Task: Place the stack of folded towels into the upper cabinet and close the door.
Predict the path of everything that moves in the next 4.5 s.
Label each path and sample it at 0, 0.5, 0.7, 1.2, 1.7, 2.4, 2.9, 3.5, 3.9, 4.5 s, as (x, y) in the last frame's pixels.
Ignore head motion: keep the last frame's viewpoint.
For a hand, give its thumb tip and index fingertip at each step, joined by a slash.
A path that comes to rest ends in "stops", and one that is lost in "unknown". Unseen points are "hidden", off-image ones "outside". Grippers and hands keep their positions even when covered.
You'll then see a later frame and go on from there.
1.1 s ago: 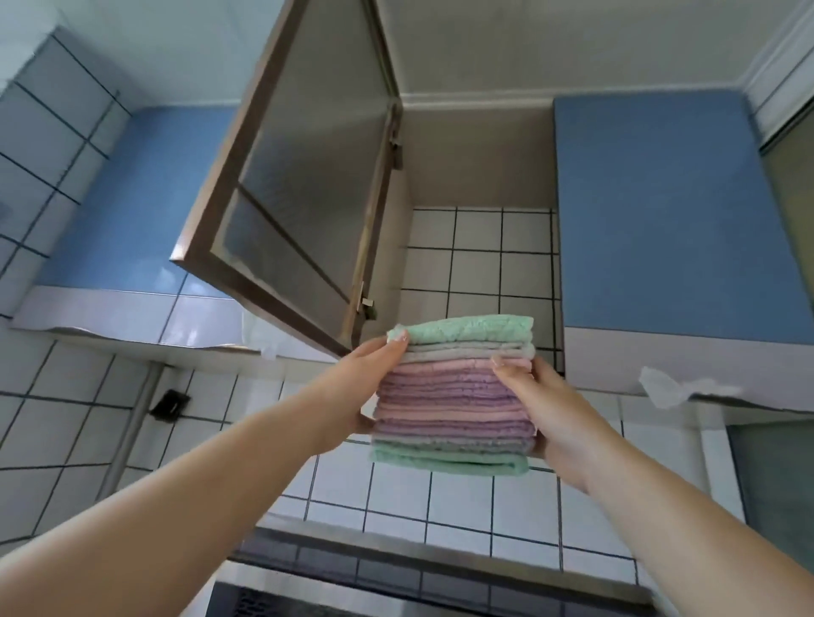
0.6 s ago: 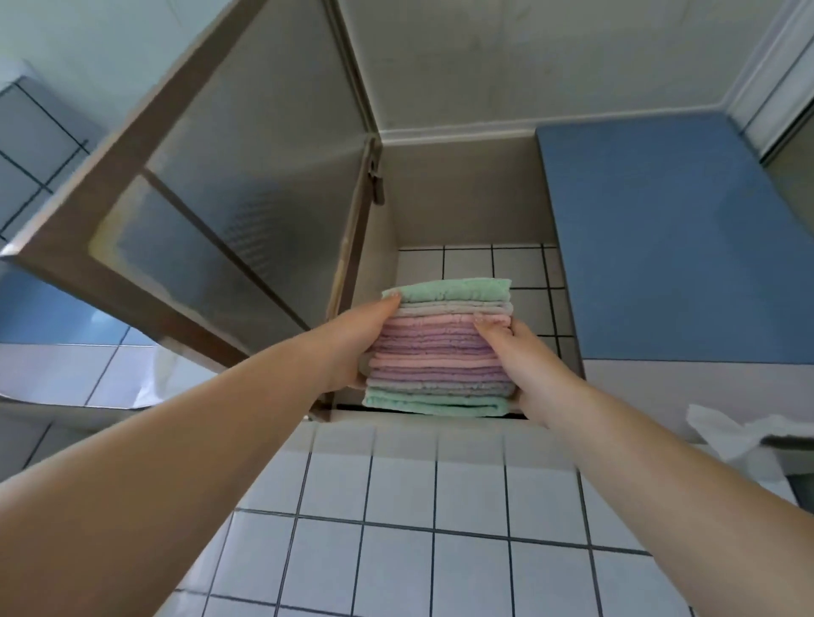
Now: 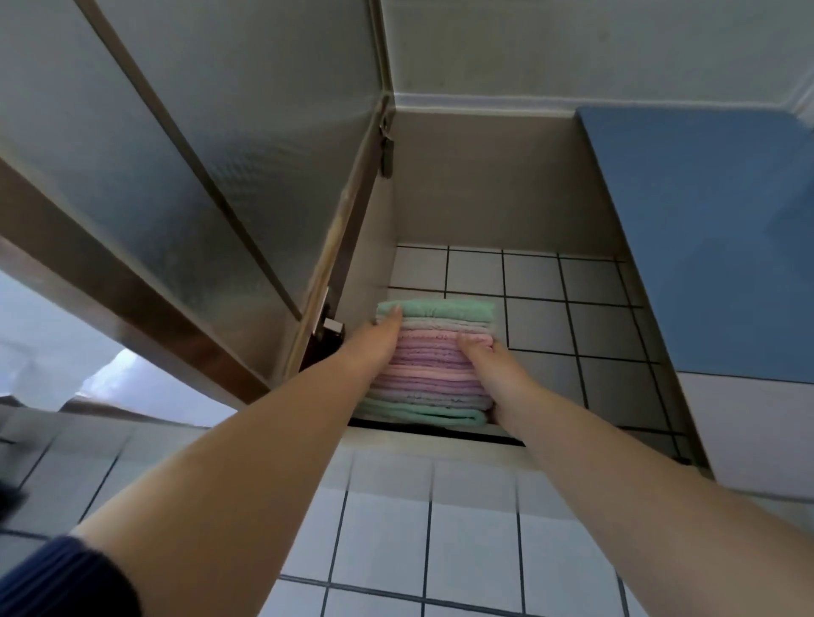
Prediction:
stack of folded pastel towels: (430, 363) (418, 374) (414, 378) (412, 376) (400, 380) (382, 371) (390, 378) (405, 336) (405, 336) hidden
blue cabinet door with brown frame: (203, 172) (203, 172) (203, 172) (203, 172) (203, 172) (203, 172) (203, 172) (203, 172) (257, 128) (455, 161)
left hand: (401, 299)/(399, 330) (397, 320)/(380, 336) (404, 352)/(391, 353) (399, 404)/(401, 396) (393, 402)/(385, 412) (410, 405)/(381, 437) (385, 438)/(397, 434) (219, 479)/(177, 419) (75, 294)/(32, 166) (324, 415)/(321, 239)
right hand: (454, 330)/(450, 334) (436, 360)/(428, 367) (427, 378)/(430, 388) (431, 409)/(446, 409) (427, 421)/(439, 421) (413, 379)/(410, 361) (439, 399)/(425, 358) (447, 580)/(390, 468) (221, 507)/(176, 326) (415, 586)/(333, 380)

